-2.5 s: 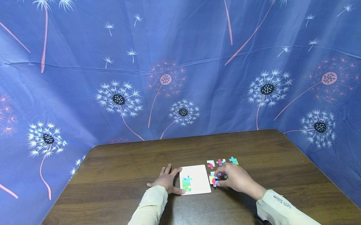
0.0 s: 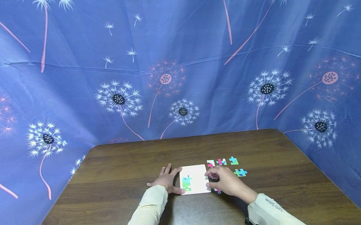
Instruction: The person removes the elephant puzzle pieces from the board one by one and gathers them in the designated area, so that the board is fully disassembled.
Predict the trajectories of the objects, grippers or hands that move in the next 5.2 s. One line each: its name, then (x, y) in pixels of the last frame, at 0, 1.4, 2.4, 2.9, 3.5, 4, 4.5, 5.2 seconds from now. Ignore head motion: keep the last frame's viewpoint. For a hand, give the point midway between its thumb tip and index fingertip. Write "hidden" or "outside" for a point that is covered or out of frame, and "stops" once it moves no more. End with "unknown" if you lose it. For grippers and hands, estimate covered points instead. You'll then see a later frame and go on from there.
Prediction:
right hand: (209, 184) (194, 181) (192, 181) (193, 181) (191, 182) (191, 181) stops

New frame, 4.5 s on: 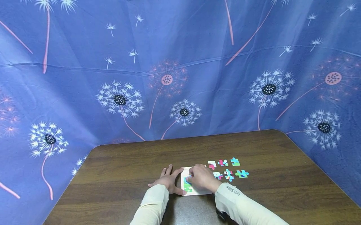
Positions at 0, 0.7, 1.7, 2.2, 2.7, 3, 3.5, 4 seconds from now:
light blue elephant puzzle piece: (187, 180) (188, 178) (190, 177) (192, 176) (198, 176) (201, 176) (212, 176) (223, 179)
right hand: (193, 182) (193, 180) (194, 180) (196, 178) (202, 178) (206, 178) (216, 179) (228, 182)

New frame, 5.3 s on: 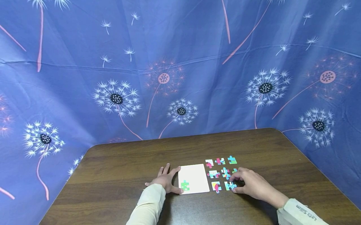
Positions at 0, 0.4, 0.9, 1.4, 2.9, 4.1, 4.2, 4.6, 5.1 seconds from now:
green corner puzzle piece: (185, 186) (185, 186) (185, 186) (185, 186) (185, 185) (189, 180) (190, 180) (190, 180) (195, 178)
right hand: (235, 189) (230, 183) (217, 182) (208, 183) (189, 187) (193, 183) (194, 184) (196, 185) (200, 182)

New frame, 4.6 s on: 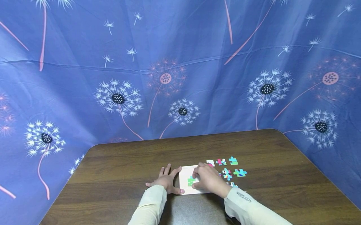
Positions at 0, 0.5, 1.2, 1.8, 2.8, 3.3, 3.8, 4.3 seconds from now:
green corner puzzle piece: (191, 181) (196, 179) (205, 178) (216, 179) (230, 178) (239, 181) (244, 184) (245, 185)
right hand: (197, 185) (201, 183) (211, 183) (222, 184) (235, 183) (245, 185) (250, 188) (251, 189)

